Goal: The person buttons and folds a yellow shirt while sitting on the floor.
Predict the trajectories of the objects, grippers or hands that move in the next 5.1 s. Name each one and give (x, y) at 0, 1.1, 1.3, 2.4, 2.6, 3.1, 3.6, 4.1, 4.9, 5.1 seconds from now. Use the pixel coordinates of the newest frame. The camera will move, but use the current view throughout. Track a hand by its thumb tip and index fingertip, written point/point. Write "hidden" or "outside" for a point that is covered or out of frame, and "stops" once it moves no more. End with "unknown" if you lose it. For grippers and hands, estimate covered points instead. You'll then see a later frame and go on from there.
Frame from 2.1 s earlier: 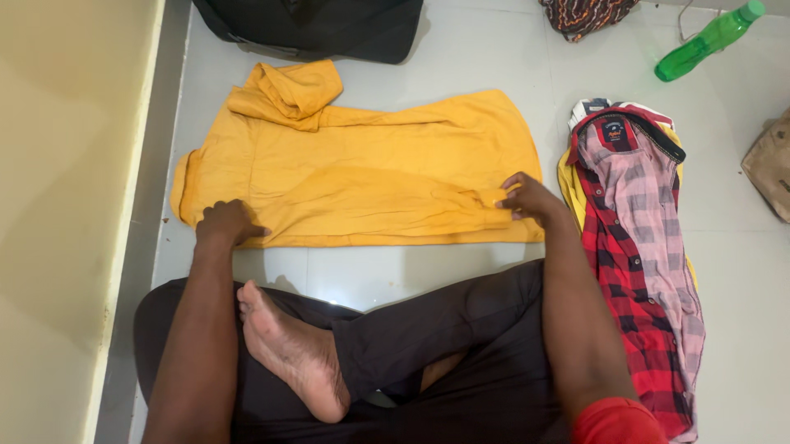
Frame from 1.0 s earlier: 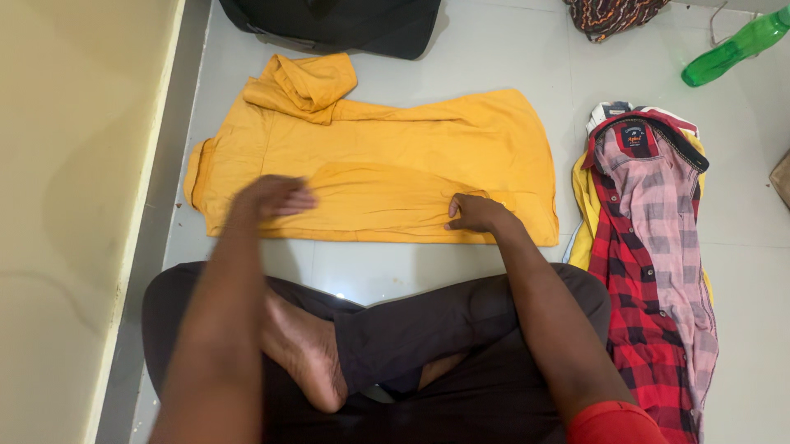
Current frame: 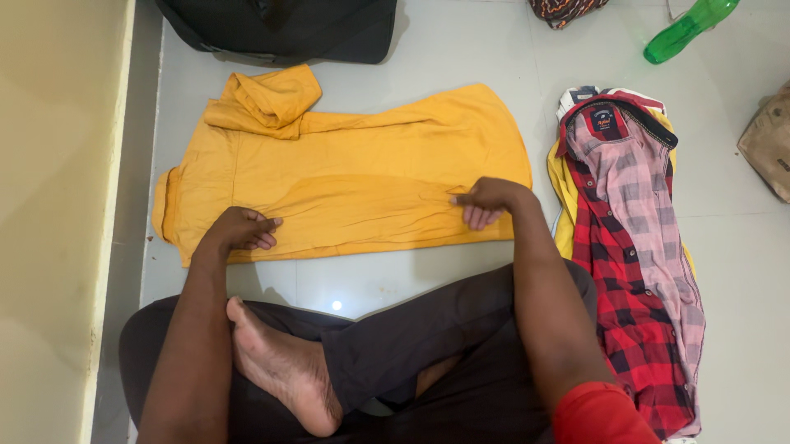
yellow button-up shirt: (348, 183) (353, 195) (352, 195) (355, 175) (353, 170) (352, 192) (367, 221) (352, 213) (352, 210) (359, 210)
left hand: (280, 222)/(269, 232) (289, 223)/(271, 229) (278, 180)/(264, 172) (164, 86)/(160, 77) (154, 79)/(150, 57) (116, 178)/(137, 180) (242, 185)/(211, 185) (223, 176)/(200, 167) (225, 181)/(205, 158) (226, 195)/(201, 170)
right hand: (451, 195)/(468, 217) (408, 202)/(428, 205) (404, 200)/(424, 206) (438, 118)/(439, 114) (451, 109)/(446, 88) (484, 131)/(487, 127) (520, 196)/(513, 192) (509, 169)/(509, 162) (510, 182)/(513, 176) (519, 181)/(515, 171)

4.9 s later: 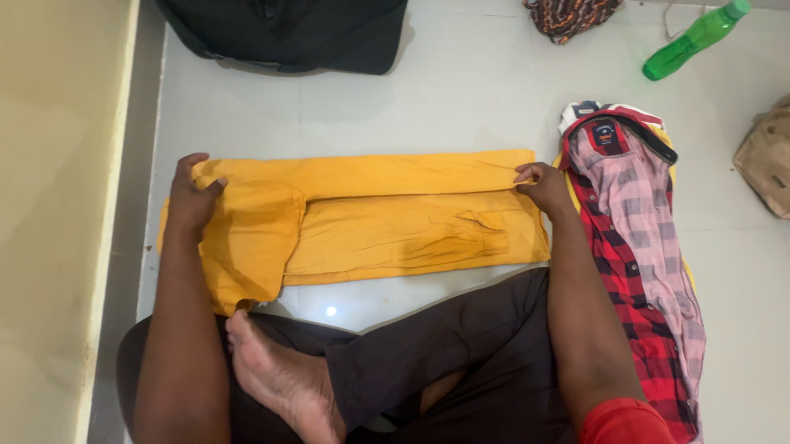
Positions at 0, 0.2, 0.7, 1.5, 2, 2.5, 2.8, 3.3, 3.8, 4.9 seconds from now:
yellow button-up shirt: (358, 217) (364, 217) (355, 218) (357, 205) (357, 205) (357, 205) (357, 205) (358, 202) stops
left hand: (228, 186)/(207, 162) (228, 199)/(202, 174) (207, 202)/(187, 182) (298, 201)/(270, 160) (301, 200)/(270, 161) (269, 183)/(229, 155) (252, 179)/(211, 156) (237, 194)/(214, 206) (220, 187)/(215, 202) (300, 192)/(275, 159)
right hand: (517, 190)/(520, 183) (525, 188)/(522, 178) (461, 197)/(470, 162) (463, 167)/(482, 138) (470, 160)/(489, 134) (442, 162)/(459, 134) (416, 191)/(408, 173) (508, 180)/(506, 171) (510, 177)/(512, 170) (497, 152)/(516, 133)

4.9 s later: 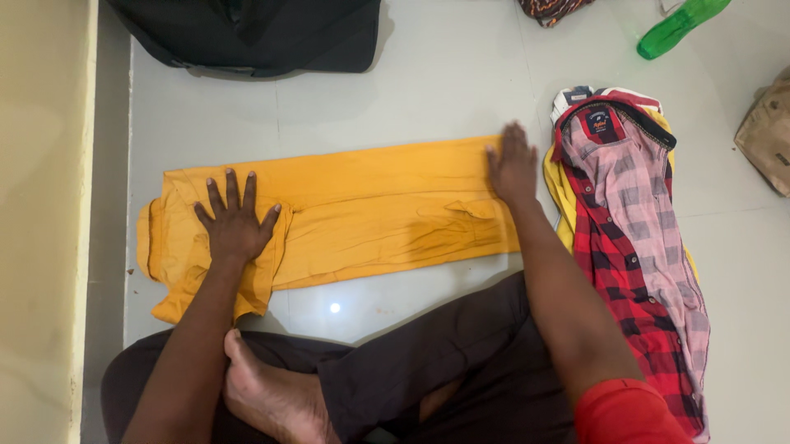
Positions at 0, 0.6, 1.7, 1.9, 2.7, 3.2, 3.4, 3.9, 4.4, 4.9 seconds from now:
yellow button-up shirt: (336, 213) (336, 213) (344, 238) (337, 246) (346, 221) (341, 224) (342, 223) (344, 217) (339, 221) (335, 218)
left hand: (277, 208)/(249, 174) (253, 195)/(221, 169) (144, 272)/(134, 269) (184, 249)/(175, 258) (325, 271)/(324, 263) (322, 259)/(329, 256) (309, 250)/(316, 260) (259, 254)/(239, 225) (231, 260)/(233, 245) (224, 245)/(223, 236)
right hand: (486, 150)/(506, 128) (404, 258)/(397, 205) (409, 245)/(400, 203) (404, 236)/(401, 203) (369, 254)/(364, 259) (333, 289)/(346, 252) (370, 264)/(370, 246) (397, 216)/(410, 194) (392, 253)/(381, 231) (424, 192)/(428, 184)

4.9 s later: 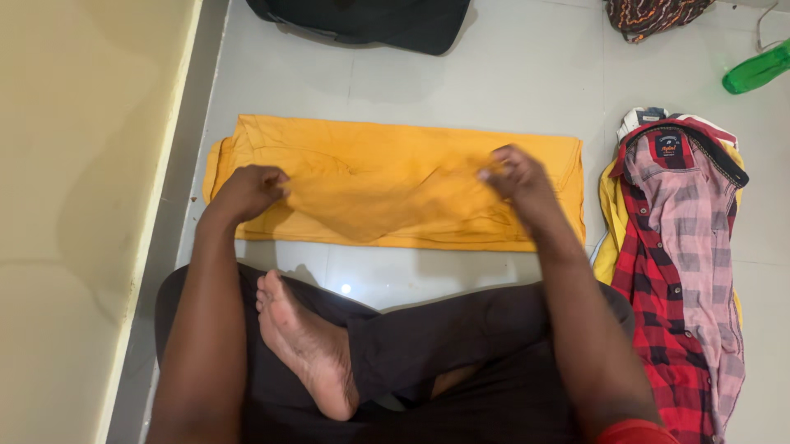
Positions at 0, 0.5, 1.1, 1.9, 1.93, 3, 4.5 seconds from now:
left hand: (284, 192)/(284, 184) (298, 168)/(293, 159) (282, 155)/(278, 150) (273, 145)/(258, 142) (273, 146)/(258, 143) (273, 138)/(265, 140) (304, 162)/(289, 157)
right hand: (481, 177)/(487, 170) (504, 168)/(514, 158) (508, 167)/(516, 158) (519, 162)/(529, 144) (520, 160)/(530, 143) (373, 198)/(366, 192) (510, 152)/(526, 160)

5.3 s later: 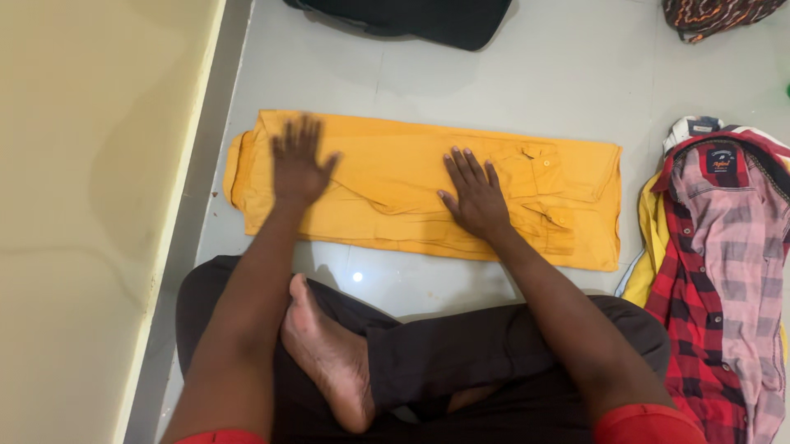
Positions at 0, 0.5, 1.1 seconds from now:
left hand: (340, 157)/(318, 122) (385, 179)/(371, 137) (331, 152)/(303, 120)
right hand: (440, 195)/(449, 157) (423, 201)/(429, 162) (525, 158)/(551, 128)

